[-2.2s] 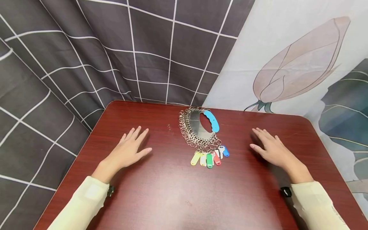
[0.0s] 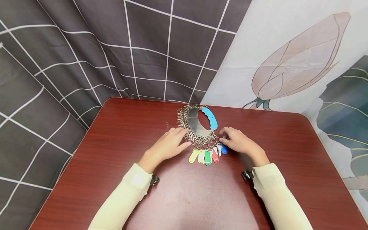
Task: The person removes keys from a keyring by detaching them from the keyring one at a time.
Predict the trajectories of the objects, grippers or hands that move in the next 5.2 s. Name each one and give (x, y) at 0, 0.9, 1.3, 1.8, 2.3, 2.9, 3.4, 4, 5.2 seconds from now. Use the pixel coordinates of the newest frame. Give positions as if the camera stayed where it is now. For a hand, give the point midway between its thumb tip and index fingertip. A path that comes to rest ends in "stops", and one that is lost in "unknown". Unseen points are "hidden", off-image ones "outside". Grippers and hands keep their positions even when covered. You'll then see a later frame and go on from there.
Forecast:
key with blue tag: (222, 149) (222, 149) (222, 149) (223, 148) (223, 148) (222, 146) (224, 144) (221, 136) (221, 134)
left hand: (192, 137) (206, 137) (211, 137) (213, 137) (217, 138) (217, 134) (215, 134) (213, 134) (213, 130)

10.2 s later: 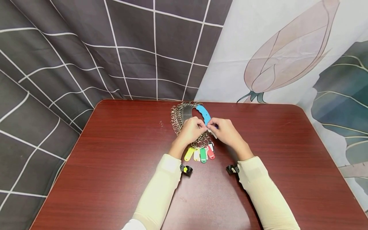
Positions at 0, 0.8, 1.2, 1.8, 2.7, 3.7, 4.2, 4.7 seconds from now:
key with blue tag: (213, 132) (214, 131) (213, 131) (212, 130) hidden (220, 121) (227, 119) (236, 114)
left hand: (208, 129) (209, 130) (209, 129) (210, 129) (210, 128) (215, 136) (218, 134) (214, 131)
right hand: (210, 127) (211, 126) (210, 126) (211, 126) (213, 125) (226, 117) (232, 114) (243, 108)

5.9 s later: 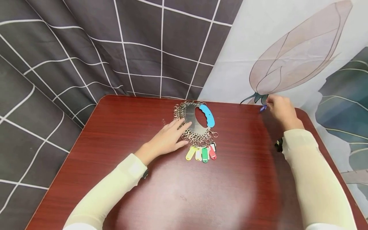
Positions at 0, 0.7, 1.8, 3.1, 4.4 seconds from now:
key with blue tag: (263, 108) (253, 107) stops
left hand: (191, 133) (187, 144) (193, 144) (198, 143) (209, 137)
right hand: (271, 103) (258, 105) (235, 114) (214, 142) (220, 134)

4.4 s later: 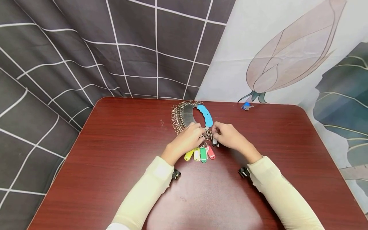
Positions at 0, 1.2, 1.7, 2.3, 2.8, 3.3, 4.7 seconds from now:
key with black tag: (215, 141) (214, 134) stops
left hand: (207, 137) (211, 133) (213, 130) (212, 133) stops
right hand: (218, 134) (213, 127) (214, 126) (214, 127) stops

